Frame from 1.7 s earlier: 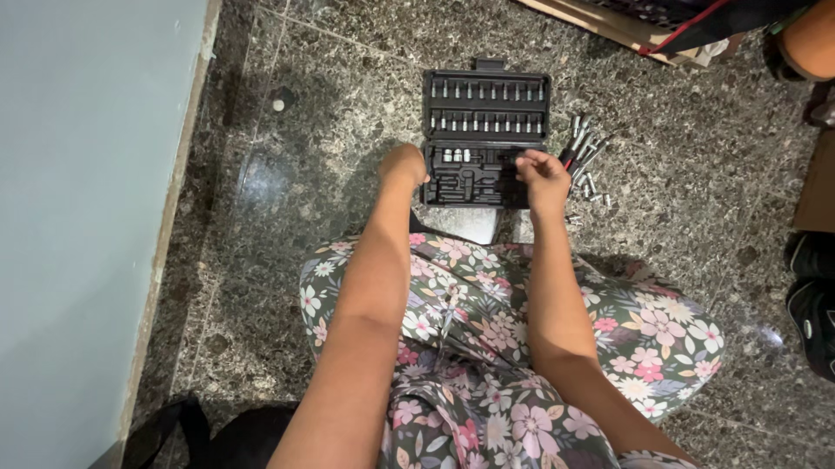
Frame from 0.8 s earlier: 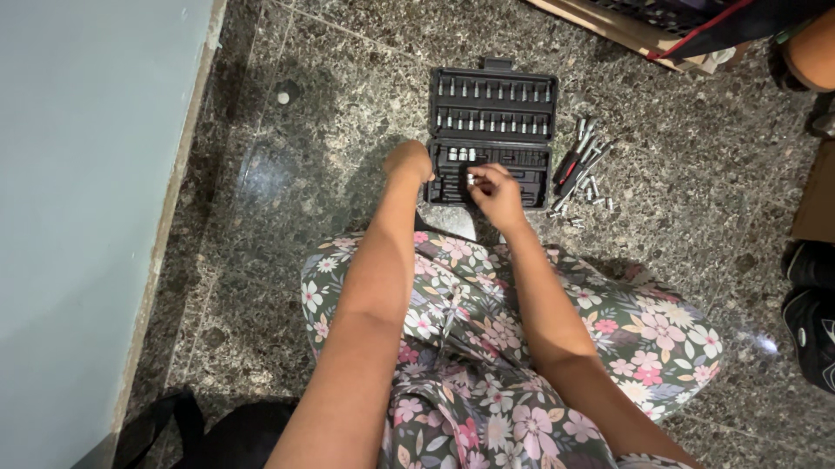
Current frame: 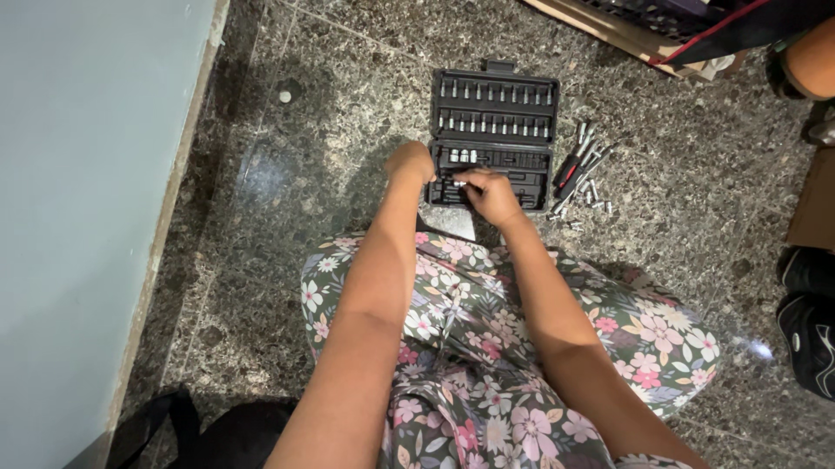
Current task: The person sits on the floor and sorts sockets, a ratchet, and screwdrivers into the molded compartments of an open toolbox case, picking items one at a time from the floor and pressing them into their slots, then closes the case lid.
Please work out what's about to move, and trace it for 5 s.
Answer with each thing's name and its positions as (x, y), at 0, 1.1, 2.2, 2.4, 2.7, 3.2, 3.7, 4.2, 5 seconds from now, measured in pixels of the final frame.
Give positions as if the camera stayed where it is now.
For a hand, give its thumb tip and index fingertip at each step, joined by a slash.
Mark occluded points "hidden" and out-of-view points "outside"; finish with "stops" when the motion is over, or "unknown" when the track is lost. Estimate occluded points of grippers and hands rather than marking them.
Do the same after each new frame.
chrome socket: (459, 182) (483, 154) (485, 153) (485, 153) (485, 153) (485, 152) (488, 153) stops
right hand: (467, 188)/(457, 178) (491, 157)/(493, 152) (505, 172)/(502, 155) (502, 170)/(499, 153) (490, 179)/(479, 157) (482, 169)/(483, 154) (480, 163)/(483, 154) (620, 166)/(625, 160) (582, 193)/(591, 193)

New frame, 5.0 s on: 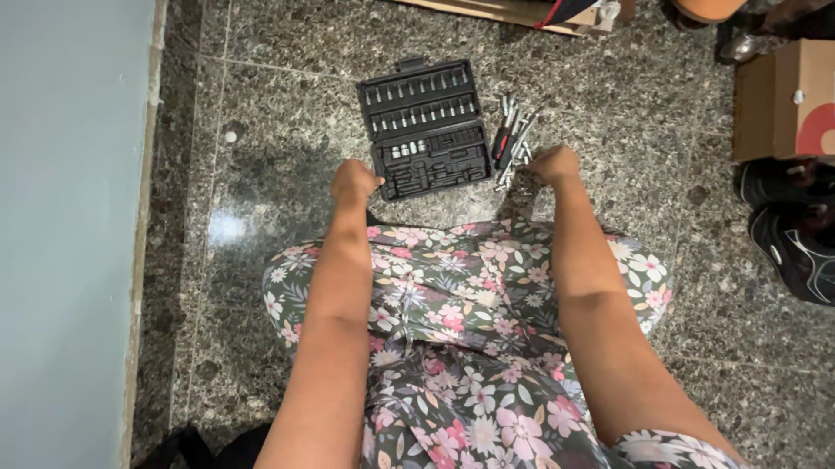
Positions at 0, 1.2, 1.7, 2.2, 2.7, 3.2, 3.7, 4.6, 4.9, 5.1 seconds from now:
small chrome socket piece: (527, 168) (401, 180) (397, 184) (457, 164) (540, 144) hidden hidden hidden hidden hidden
short chrome extension bar: hidden hidden hidden hidden hidden (525, 152) (515, 130) (395, 183) stops
right hand: (526, 167)/(534, 165) (413, 185)/(405, 180) (401, 188)/(408, 183) (470, 154)/(461, 158) (542, 142)/(542, 140) (523, 157)/(528, 147) (522, 132)/(524, 124) (407, 185)/(402, 179) (410, 183)/(401, 179) (413, 182)/(404, 180)

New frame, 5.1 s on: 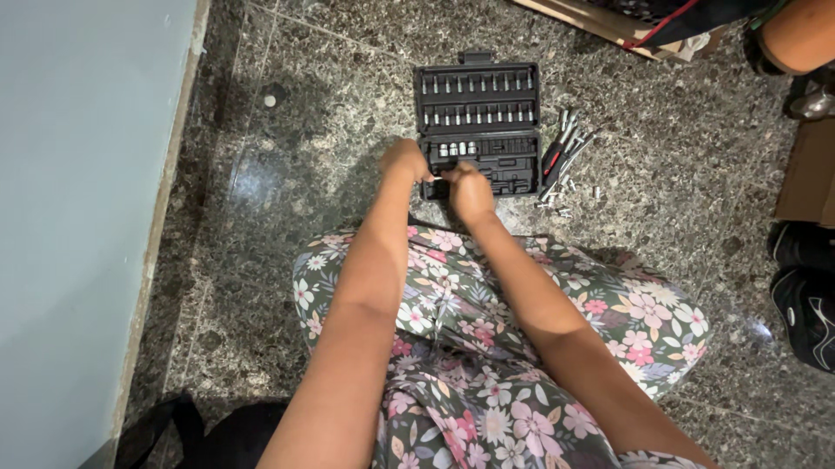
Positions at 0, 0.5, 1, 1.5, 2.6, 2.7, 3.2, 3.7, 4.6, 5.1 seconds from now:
chrome socket: hidden hidden hidden hidden (505, 174) (528, 172) (545, 171) (540, 167) (490, 134) (489, 136)
left hand: (429, 181)/(416, 174) (433, 179)/(419, 170) (434, 179)/(418, 171) (436, 174)/(418, 170) (423, 163)/(405, 158) (423, 167)/(407, 162) (482, 226)/(491, 203) (481, 219)/(485, 205) (489, 218)/(483, 210) (489, 221)/(484, 212)
right hand: (454, 180)/(444, 176) (453, 178)/(451, 172) (452, 175)/(454, 170) (457, 170)/(458, 166) (520, 173)/(514, 162) (542, 176)/(538, 165) (543, 178)/(548, 165) (542, 172)/(545, 163) (491, 140)/(496, 133) (540, 128)/(540, 128)

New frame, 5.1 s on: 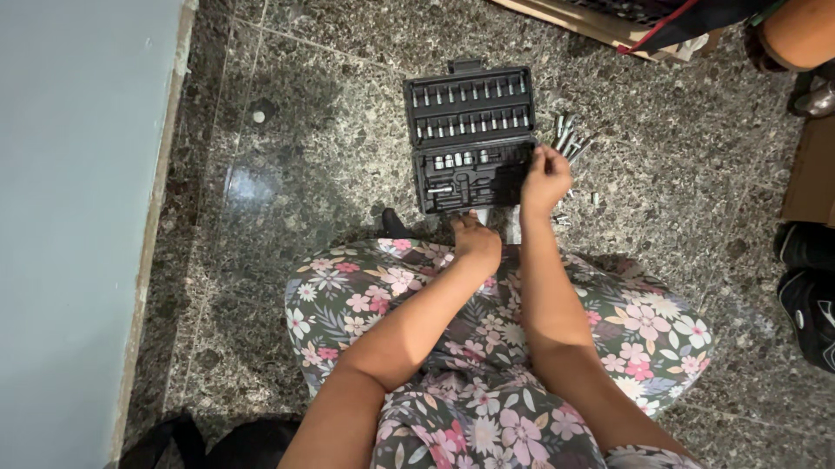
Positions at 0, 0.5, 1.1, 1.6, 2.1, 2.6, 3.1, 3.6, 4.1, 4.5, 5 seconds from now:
chrome socket: hidden hidden hidden (563, 193) (568, 186) (495, 160) (479, 157) (487, 165) stops
left hand: (488, 246)/(483, 234) (489, 244)/(483, 231) (497, 248)/(482, 231) (502, 253)/(487, 232) (509, 254)/(491, 230) (498, 242)/(490, 233) (498, 241)/(492, 232) (499, 241)/(492, 231) (510, 252)/(494, 228) (496, 233)/(485, 229) (501, 234)/(488, 230)
right hand: (540, 149)/(540, 149) (501, 155)/(508, 151) (540, 146)/(539, 138) (561, 197)/(569, 190) (569, 193)/(574, 188) (496, 168)/(496, 159) (480, 168)/(479, 166) (541, 145)/(538, 140) (624, 157)/(621, 148) (598, 211)/(600, 200) (556, 232)/(551, 222)

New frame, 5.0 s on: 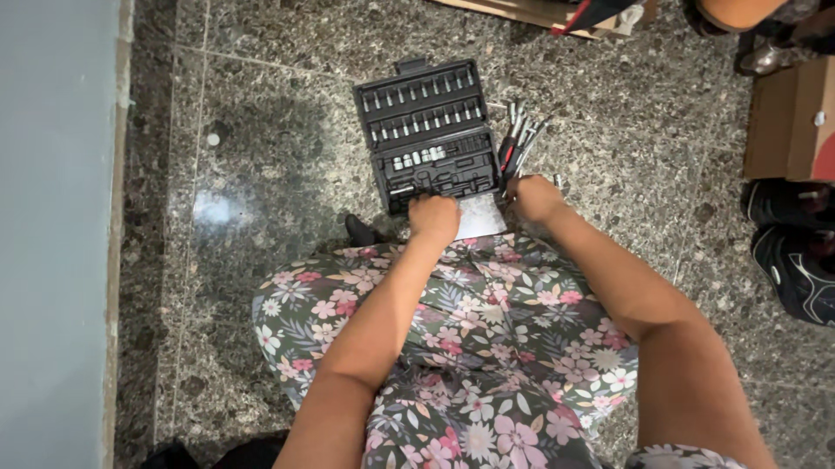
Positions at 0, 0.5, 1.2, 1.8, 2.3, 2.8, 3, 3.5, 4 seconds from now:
small chrome socket: (513, 195) (510, 173) (450, 146) stops
small chrome socket: hidden hidden hidden hidden (533, 183) (524, 147) (494, 146) (461, 143) (462, 148)
right hand: (517, 206)/(511, 198) (515, 178)/(510, 168) (452, 154)/(449, 152) (545, 128)/(545, 113) (537, 193)/(535, 179) (524, 159)/(527, 147) (494, 155)/(494, 139) (462, 150)/(464, 137) (516, 123)/(509, 118)

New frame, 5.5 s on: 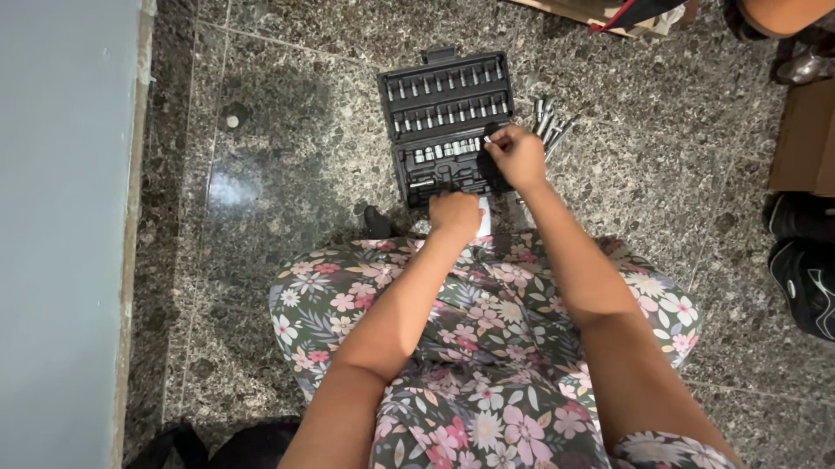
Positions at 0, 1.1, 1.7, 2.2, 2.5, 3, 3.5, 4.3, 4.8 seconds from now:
tiny chrome socket: (488, 141) (488, 144) (488, 144) (488, 144) (488, 144) (488, 144) (489, 141) (511, 134) (494, 138)
slim chrome socket: hidden hidden (541, 202) (560, 184) (544, 146) (505, 146) hidden hidden hidden
right hand: (487, 147)/(495, 142) (564, 202)/(575, 207) (544, 201)/(552, 203) (565, 167)/(571, 167) (545, 148)/(545, 138) (492, 147)/(498, 148) (487, 149)/(494, 146) (518, 137)/(522, 134) (496, 139)/(505, 139)

